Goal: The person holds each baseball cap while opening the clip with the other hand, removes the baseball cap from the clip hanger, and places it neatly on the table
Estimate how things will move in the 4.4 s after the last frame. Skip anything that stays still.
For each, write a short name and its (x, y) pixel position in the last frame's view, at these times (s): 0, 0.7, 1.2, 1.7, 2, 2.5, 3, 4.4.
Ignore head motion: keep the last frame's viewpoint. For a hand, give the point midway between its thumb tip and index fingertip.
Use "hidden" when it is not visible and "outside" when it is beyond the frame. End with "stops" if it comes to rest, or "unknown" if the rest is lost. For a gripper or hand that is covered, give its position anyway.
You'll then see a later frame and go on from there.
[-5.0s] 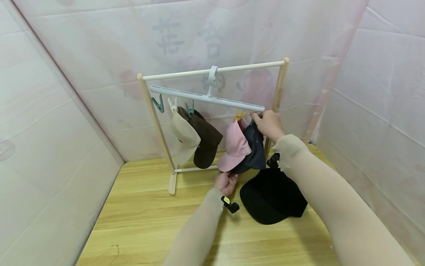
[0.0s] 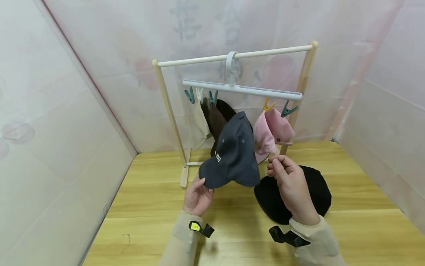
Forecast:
navy Colorado baseball cap: (232, 155) (246, 166) (249, 178) (243, 181) (238, 176) (241, 184) (235, 174) (241, 169)
left hand: (213, 175) (226, 186) (230, 189) (222, 188) (217, 186) (220, 190) (213, 183) (224, 188)
right hand: (278, 161) (286, 155) (282, 160) (280, 161) (277, 162) (272, 165) (277, 161) (286, 163)

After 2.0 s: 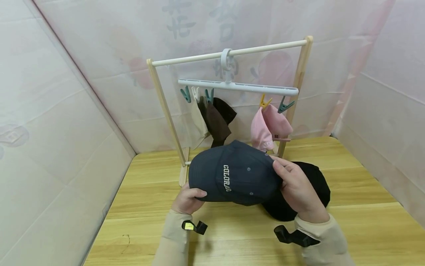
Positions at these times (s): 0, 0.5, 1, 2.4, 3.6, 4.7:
navy Colorado baseball cap: (236, 174) (239, 182) (232, 172) (238, 167) (240, 170) (276, 199)
left hand: (215, 185) (218, 188) (211, 182) (222, 186) (223, 188) (257, 200)
right hand: (274, 159) (269, 162) (274, 158) (283, 160) (279, 153) (305, 178)

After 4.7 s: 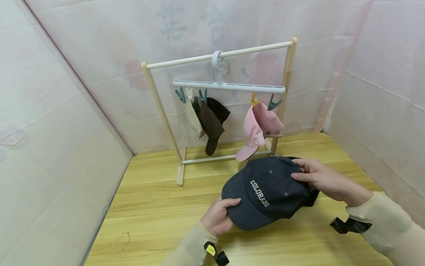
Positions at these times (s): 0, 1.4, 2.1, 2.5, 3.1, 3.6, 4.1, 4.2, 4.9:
navy Colorado baseball cap: (267, 192) (272, 182) (274, 183) (272, 185) stops
left hand: (250, 194) (258, 184) (260, 185) (258, 187) (255, 187) (252, 194) (250, 197) stops
right hand: (294, 171) (295, 154) (300, 155) (299, 158) (301, 158) (300, 161) (299, 162) stops

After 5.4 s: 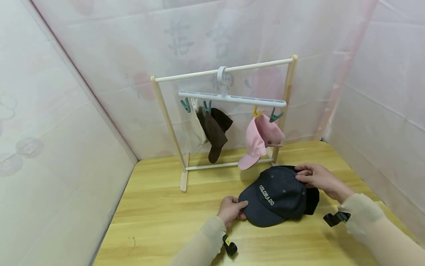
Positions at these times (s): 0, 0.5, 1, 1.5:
left hand: (251, 204) (251, 205) (235, 188) (206, 128)
right hand: (303, 172) (301, 161) (285, 147) (279, 112)

